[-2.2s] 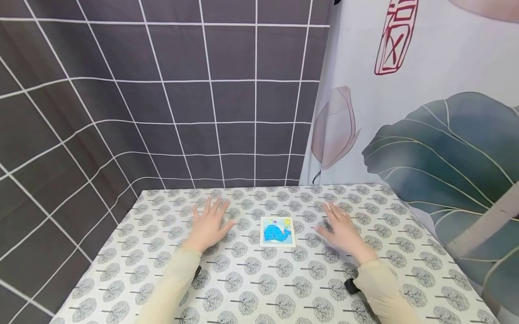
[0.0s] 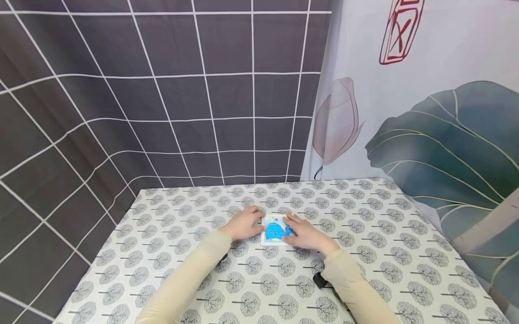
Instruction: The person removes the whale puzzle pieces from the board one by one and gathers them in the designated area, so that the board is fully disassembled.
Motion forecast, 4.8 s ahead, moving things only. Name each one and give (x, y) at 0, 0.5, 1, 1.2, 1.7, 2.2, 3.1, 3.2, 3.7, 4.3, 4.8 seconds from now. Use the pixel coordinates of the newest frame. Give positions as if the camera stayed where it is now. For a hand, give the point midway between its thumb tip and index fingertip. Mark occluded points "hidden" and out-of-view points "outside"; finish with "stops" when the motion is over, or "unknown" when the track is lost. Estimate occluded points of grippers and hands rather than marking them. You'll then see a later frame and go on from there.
pale blue corner puzzle piece: (268, 221) (268, 220) (268, 221) (268, 220) (268, 220) (268, 219) (257, 217) (253, 216) (224, 214) (201, 214) (199, 214)
left hand: (269, 222) (270, 222) (270, 222) (270, 222) (270, 222) (271, 219) (259, 213) (254, 213) (225, 209) (201, 210) (200, 209)

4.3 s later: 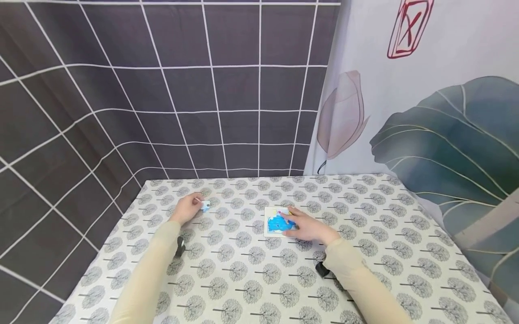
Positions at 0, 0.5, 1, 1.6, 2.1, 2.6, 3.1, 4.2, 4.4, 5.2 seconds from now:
left hand: (205, 202) (204, 202) (203, 202) (202, 205) (203, 207) (203, 207) (203, 206) (256, 205) (267, 208) (280, 217)

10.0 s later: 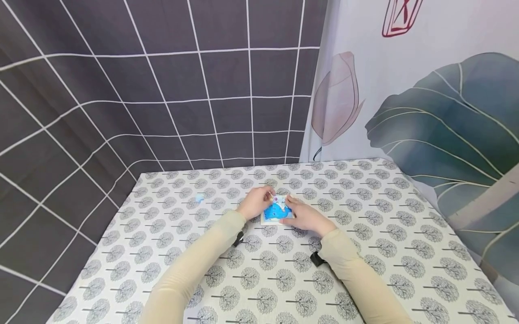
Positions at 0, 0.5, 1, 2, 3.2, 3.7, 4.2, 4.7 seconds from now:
puzzle piece with purple spout: (277, 201) (277, 202) (277, 200) (222, 187) (214, 196) stops
left hand: (278, 200) (278, 203) (276, 199) (220, 185) (212, 197) stops

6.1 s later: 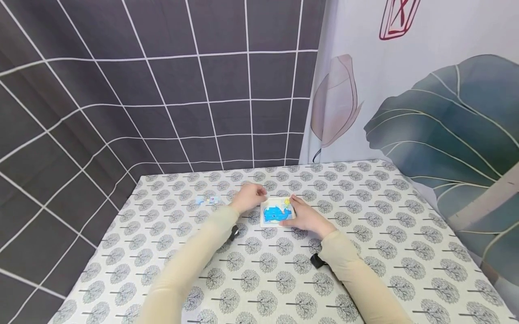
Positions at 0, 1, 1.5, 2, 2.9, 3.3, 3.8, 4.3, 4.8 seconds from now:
left hand: (270, 197) (286, 205) stops

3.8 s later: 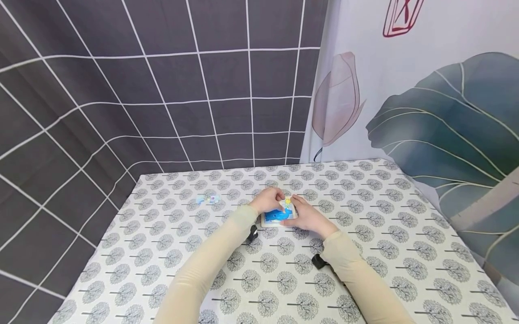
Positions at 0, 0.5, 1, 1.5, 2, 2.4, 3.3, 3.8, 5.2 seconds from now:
puzzle piece with yellow sun: (286, 202) (287, 202) (286, 202) (286, 202) (286, 202) (286, 201) (286, 202) (284, 197) (231, 193)
left hand: (288, 205) (288, 205) (288, 205) (287, 204) (287, 204) (288, 205) (287, 205) (287, 200) (232, 190)

